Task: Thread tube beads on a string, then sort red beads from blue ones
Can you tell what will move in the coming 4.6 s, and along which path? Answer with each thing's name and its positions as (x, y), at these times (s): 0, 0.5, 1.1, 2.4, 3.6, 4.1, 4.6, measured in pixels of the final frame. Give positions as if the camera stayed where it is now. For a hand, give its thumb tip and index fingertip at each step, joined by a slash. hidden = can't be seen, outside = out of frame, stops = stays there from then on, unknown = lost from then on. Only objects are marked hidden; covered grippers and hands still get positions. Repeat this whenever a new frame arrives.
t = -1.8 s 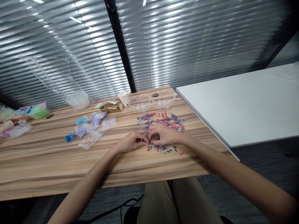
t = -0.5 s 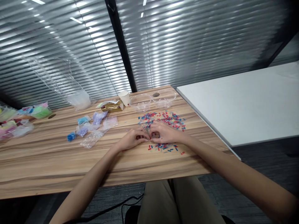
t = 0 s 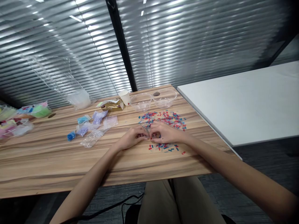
small bunch of red tube beads: (141, 136) (139, 134) (138, 133) (141, 142) (142, 141) (143, 142) (146, 145)
left hand: (147, 138)/(150, 138) (145, 138)/(147, 136) (146, 136)/(147, 135) (150, 149)/(152, 148) (149, 145)/(148, 147) (143, 145)/(147, 143) (147, 145)/(149, 145)

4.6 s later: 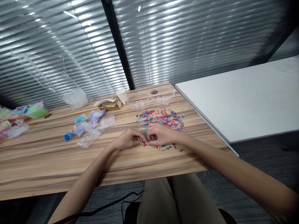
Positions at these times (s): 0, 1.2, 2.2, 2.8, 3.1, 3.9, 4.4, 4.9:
small bunch of red tube beads: (144, 144) (144, 144) (144, 143) (144, 143) (144, 144) (143, 144) (131, 141) (128, 141)
left hand: (144, 144)/(146, 144) (143, 145)/(147, 144) (144, 143)/(148, 142) (143, 144)/(149, 139) (144, 144)/(148, 140) (145, 144)/(146, 147) (135, 143)/(135, 145) (134, 146)/(133, 147)
right hand: (147, 145)/(152, 143) (148, 143)/(152, 142) (148, 142)/(151, 141) (150, 139)/(154, 139) stops

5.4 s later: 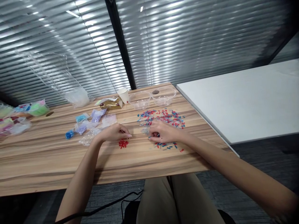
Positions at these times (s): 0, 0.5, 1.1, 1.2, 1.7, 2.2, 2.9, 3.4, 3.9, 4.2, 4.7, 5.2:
left hand: (132, 137)/(127, 141) (132, 138)/(125, 144) (140, 131)/(145, 121) (141, 133)/(146, 122) (142, 133)/(147, 123) (139, 130)/(146, 125) (137, 130)/(139, 130) stops
right hand: (151, 138)/(155, 139) (150, 133)/(155, 135) (153, 125)/(148, 124) (153, 126)/(146, 122) (152, 126)/(148, 125) (156, 123)/(151, 122) (154, 126)/(150, 124) stops

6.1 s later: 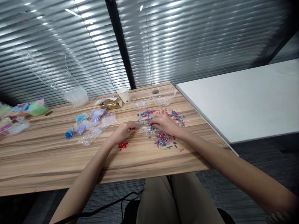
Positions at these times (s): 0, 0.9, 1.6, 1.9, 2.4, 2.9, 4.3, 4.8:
small bunch of red tube beads: hidden hidden hidden (142, 138) (143, 141) (144, 141) (127, 142) (124, 144)
left hand: (136, 130)/(139, 131) (134, 130)/(140, 129) (137, 131)/(141, 128) (139, 134)/(143, 132) (141, 136)/(143, 137) (145, 146)/(147, 143) (130, 143)/(131, 145) (132, 139)/(125, 145)
right hand: (153, 125)/(150, 126) (154, 124)/(152, 126) (150, 127)/(149, 128) (145, 139)/(144, 142) (144, 140)/(142, 139) (147, 130)/(146, 131) (149, 130)/(147, 131) (150, 127)/(148, 129)

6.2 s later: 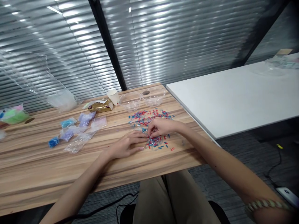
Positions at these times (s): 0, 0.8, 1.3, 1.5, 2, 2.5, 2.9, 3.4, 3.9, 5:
left hand: (143, 149)/(152, 141) (141, 144)/(146, 143) (139, 141)/(141, 143) (139, 142)/(141, 144) (139, 142)/(141, 145) (138, 142)/(139, 143) (137, 136)/(138, 136) (138, 137)/(139, 138) (139, 139)/(138, 140) (130, 138)/(127, 139)
right hand: (152, 137)/(149, 139) (152, 131)/(150, 133) (154, 136)/(152, 138) (154, 137)/(152, 138) (153, 136)/(151, 137) (145, 136)/(144, 137) (142, 137)/(141, 138) (141, 137)/(139, 137) (139, 138)/(138, 137) (140, 133)/(139, 134)

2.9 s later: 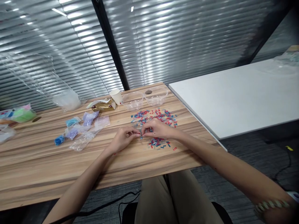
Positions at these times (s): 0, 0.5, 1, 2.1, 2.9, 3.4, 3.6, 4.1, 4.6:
left hand: (139, 135)/(141, 135) (140, 136)/(141, 137) (141, 138)/(141, 139) (132, 137)/(130, 138) (120, 144)/(120, 145) (122, 143)/(121, 143) (123, 142)/(122, 143) (123, 145)/(121, 146) (148, 154)/(153, 152)
right hand: (144, 136)/(143, 137) (143, 136)/(141, 136) (142, 137)/(140, 136) (142, 132)/(141, 133) (143, 132)/(141, 134) (143, 132)/(141, 134) (144, 130)/(142, 132) (145, 131)/(143, 132) (154, 147)/(151, 146)

